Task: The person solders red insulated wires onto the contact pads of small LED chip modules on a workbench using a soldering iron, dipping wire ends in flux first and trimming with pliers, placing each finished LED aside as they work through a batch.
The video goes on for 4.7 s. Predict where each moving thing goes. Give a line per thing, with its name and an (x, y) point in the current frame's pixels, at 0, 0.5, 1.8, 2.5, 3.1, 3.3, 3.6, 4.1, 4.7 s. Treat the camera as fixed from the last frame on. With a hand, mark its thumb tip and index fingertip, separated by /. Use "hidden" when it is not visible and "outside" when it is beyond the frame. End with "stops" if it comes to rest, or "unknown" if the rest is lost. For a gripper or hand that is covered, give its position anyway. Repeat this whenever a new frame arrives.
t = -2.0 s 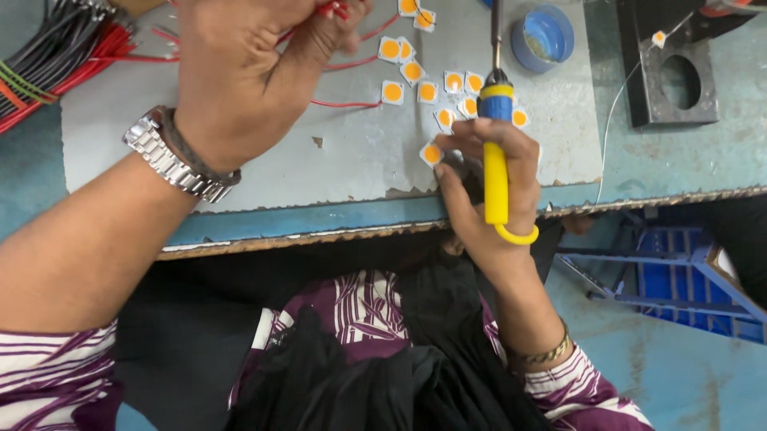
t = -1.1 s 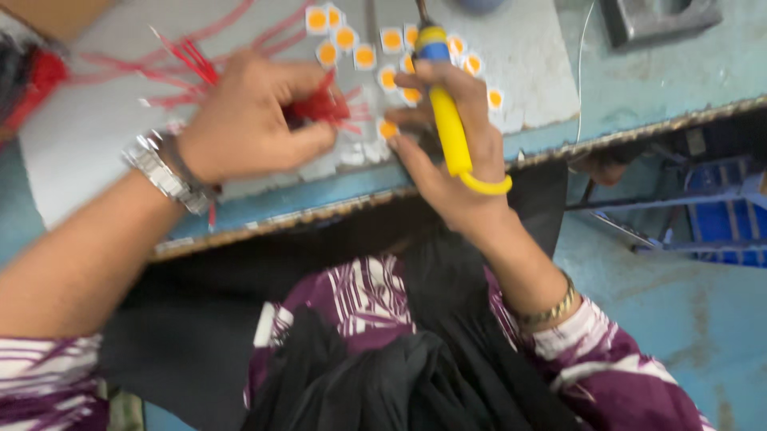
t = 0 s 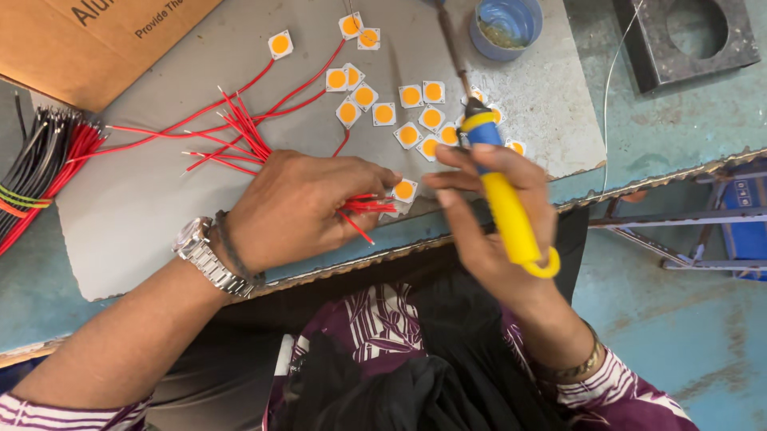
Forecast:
yellow and blue soldering iron: (484, 139) (648, 221) (568, 223) (568, 208) (591, 209) (563, 213) (547, 216) (596, 202) (673, 178)
bunch of red wires: (294, 176) (294, 171) (295, 163) (294, 163) (294, 170) (293, 170) (293, 171) (295, 170) (263, 159)
white and orange LED chip: (404, 189) (407, 184) (408, 176) (407, 174) (407, 182) (407, 182) (407, 182) (407, 184) (384, 167)
left hand: (375, 210)/(380, 192) (382, 207)/(381, 185) (381, 212)/(378, 175) (382, 211)/(373, 177) (376, 217)/(383, 177) (372, 216)/(381, 180) (369, 214)/(383, 181) (373, 216)/(385, 178) (342, 187)/(342, 171)
right hand: (452, 196)/(487, 154) (693, 230)/(677, 204) (588, 230)/(593, 210) (584, 216)/(593, 197) (614, 215)/(619, 196) (585, 221)/(590, 201) (562, 221)/(568, 197) (607, 217)/(606, 198) (719, 193)/(699, 176)

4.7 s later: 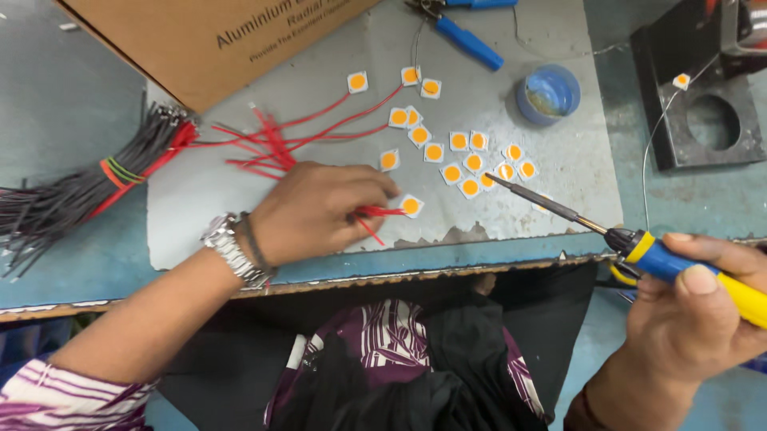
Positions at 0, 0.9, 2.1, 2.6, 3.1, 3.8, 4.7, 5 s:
yellow and blue soldering iron: (660, 260) (487, 103) (497, 135) (450, 149) (460, 163) (485, 170) (636, 250) (598, 256)
bunch of red wires: (314, 186) (243, 156) (282, 203) (264, 212) (273, 215) (294, 215) (298, 226) (298, 228)
white and orange LED chip: (388, 159) (306, 80) stops
white and orange LED chip: (411, 206) (342, 91) (337, 106) stops
white and orange LED chip: (419, 135) (419, 135) (419, 135) (388, 181) (399, 195) (403, 195) (409, 211) (407, 212)
left hand: (375, 219)/(377, 206) (322, 149)/(321, 138) (357, 182)/(357, 165) (349, 202)/(344, 193) (364, 225)/(361, 207) (381, 239)/(377, 212) (391, 254)/(380, 229) (388, 254)/(387, 218)
right hand: (696, 280)/(683, 262) (424, 164)/(455, 106) (443, 196)/(460, 149) (401, 204)/(413, 162) (411, 216)/(425, 178) (444, 204)/(457, 174) (652, 261)/(639, 237) (591, 255)/(593, 239)

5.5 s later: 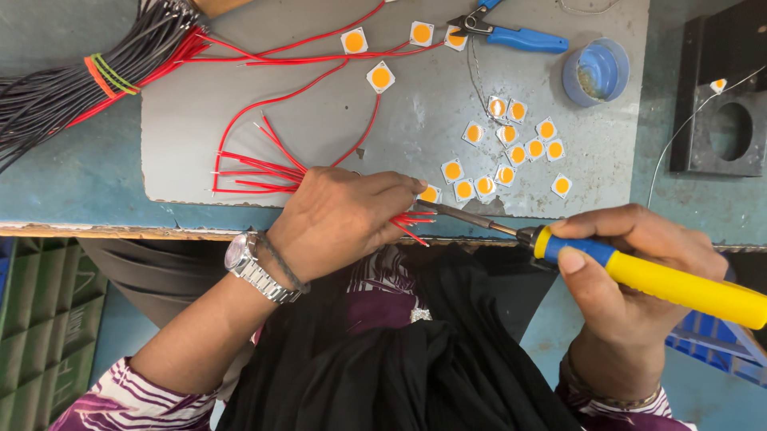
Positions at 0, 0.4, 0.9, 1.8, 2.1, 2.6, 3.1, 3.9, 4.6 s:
yellow and blue soldering iron: (570, 249) (566, 241) (578, 240) (520, 187) (481, 156) (476, 165) (479, 170) (585, 260) (564, 254)
white and orange LED chip: (380, 77) (380, 77) (380, 77) (367, 82) (370, 93) (394, 107) (406, 106) stops
white and orange LED chip: (429, 194) (428, 194) (425, 194) (420, 110) (421, 142) (427, 157) stops
white and orange LED chip: (452, 170) (452, 170) (452, 170) (452, 170) (437, 176) (429, 184) (426, 190) stops
left hand: (408, 233)/(404, 200) (401, 231)/(409, 194) (402, 232)/(407, 195) (376, 182)/(399, 159) (386, 199)/(393, 179) (397, 209)/(390, 198) (403, 211)/(408, 190) (403, 217)/(408, 194) (404, 220)/(408, 193)
right hand: (564, 247)/(572, 223) (558, 236)/(566, 218) (571, 241)/(578, 231) (483, 208)/(514, 184) (433, 188)/(467, 157) (435, 195)/(467, 166) (440, 197)/(474, 170) (581, 256)/(581, 242) (547, 236)/(556, 227)

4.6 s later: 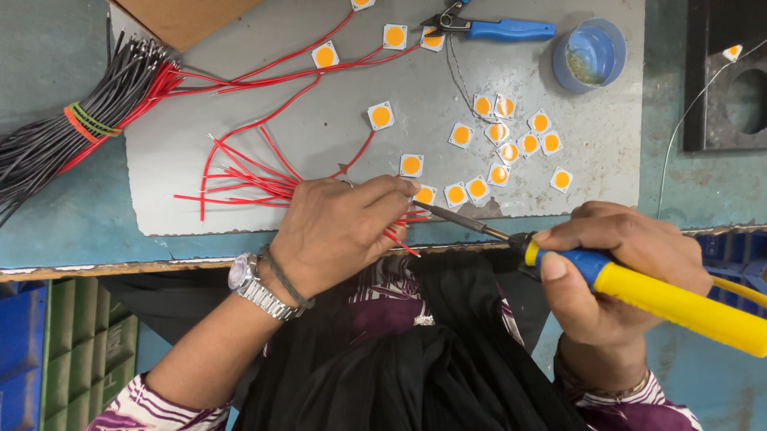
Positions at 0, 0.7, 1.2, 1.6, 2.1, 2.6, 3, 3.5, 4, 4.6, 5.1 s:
yellow and blue soldering iron: (568, 262) (578, 261) (564, 268) (620, 262) (630, 230) (494, 221) (491, 250) (491, 246) (489, 224) (483, 212) (721, 291)
bunch of red wires: (312, 198) (309, 197) (311, 190) (313, 190) (305, 197) (280, 253) (307, 294) (323, 292) (325, 257) (333, 238) (321, 238)
white and orange LED chip: (380, 116) (380, 116) (380, 116) (380, 116) (386, 123) (356, 116) stops
white and orange LED chip: (411, 165) (411, 165) (411, 165) (411, 165) (410, 145) (380, 106) stops
white and orange LED chip: (424, 195) (425, 194) (425, 195) (424, 195) (420, 166) (396, 131) stops
white and orange LED chip: (455, 194) (455, 194) (455, 194) (455, 194) (455, 194) (456, 245) (447, 273) (453, 270) (446, 252) (445, 234) (436, 236)
left hand: (399, 232)/(399, 203) (402, 232)/(402, 202) (404, 232)/(401, 204) (404, 229)/(402, 201) (394, 205)/(392, 185) (376, 228)/(377, 216) (400, 286)/(396, 265) (404, 289)/(402, 273) (405, 266)/(403, 257) (416, 257)/(419, 245) (408, 254)/(405, 249)
right hand: (547, 245)/(557, 232) (559, 246)/(569, 230) (534, 253)/(544, 242) (605, 250)/(613, 231) (621, 268)/(643, 212) (456, 252)/(476, 238) (444, 276)/(476, 262) (446, 274)/(482, 259) (446, 252)/(481, 239) (446, 236)/(472, 222) (708, 307)/(742, 269)

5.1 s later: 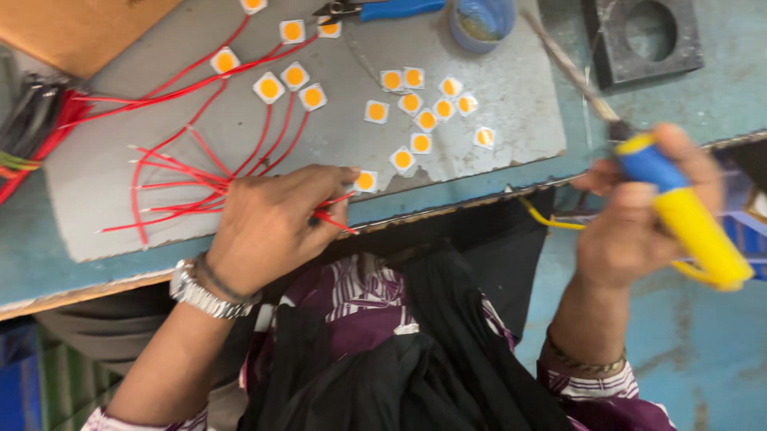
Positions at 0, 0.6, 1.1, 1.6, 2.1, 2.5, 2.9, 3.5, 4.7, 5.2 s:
yellow and blue soldering iron: (647, 168) (699, 156) (697, 150) (728, 139) (679, 183) (600, 223) (536, 205) (508, 200) (565, 164) (544, 196)
bunch of red wires: (240, 194) (243, 191) (244, 193) (243, 202) (246, 226) (247, 222) (250, 207) (248, 199) (235, 208) (233, 224)
white and orange LED chip: (366, 181) (365, 179) (367, 178) (374, 182) (377, 195) (375, 196) (374, 186) (373, 182) (357, 159) hidden
left hand: (338, 202)/(333, 196) (337, 198)/(324, 201) (341, 199)/(341, 184) (342, 209)/(346, 189) (345, 227)/(351, 212) (352, 227)/(354, 207) (348, 213)/(350, 196) (345, 206)/(350, 187) (327, 189)/(318, 179) (307, 170)/(292, 164)
right hand: (635, 184)/(663, 143) (727, 139)/(717, 152) (720, 136)/(704, 148) (754, 150)/(723, 137) (701, 208)/(656, 181) (602, 217)/(592, 207) (519, 197)/(524, 187) (484, 189)/(492, 181) (554, 180)/(559, 144) (529, 215)/(538, 167)

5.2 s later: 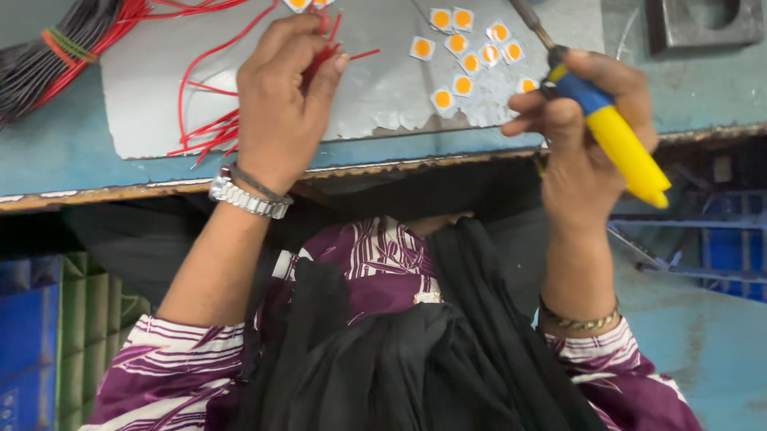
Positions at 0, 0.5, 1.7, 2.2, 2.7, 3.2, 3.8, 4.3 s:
yellow and blue soldering iron: (580, 93) (550, 99) (470, 56) (537, 74) (640, 98) (583, 85) (583, 87) (569, 84)
bunch of red wires: (264, 108) (282, 105) (295, 65) (302, 64) (305, 63) stops
white and orange LED chip: (297, 4) outside stops
white and orange LED chip: (442, 99) (442, 99) (423, 102) (420, 110) (426, 107) stops
left hand: (341, 61)/(327, 56) (345, 71)/(337, 65) (397, 111)/(383, 94) (399, 107)/(406, 78) stops
right hand: (563, 106)/(576, 69) (521, 115)/(532, 82) (428, 82)/(448, 28) (508, 87)/(536, 42) (645, 79)/(648, 64) (563, 69)/(571, 79) (558, 75)/(570, 72) (545, 69)/(557, 70)

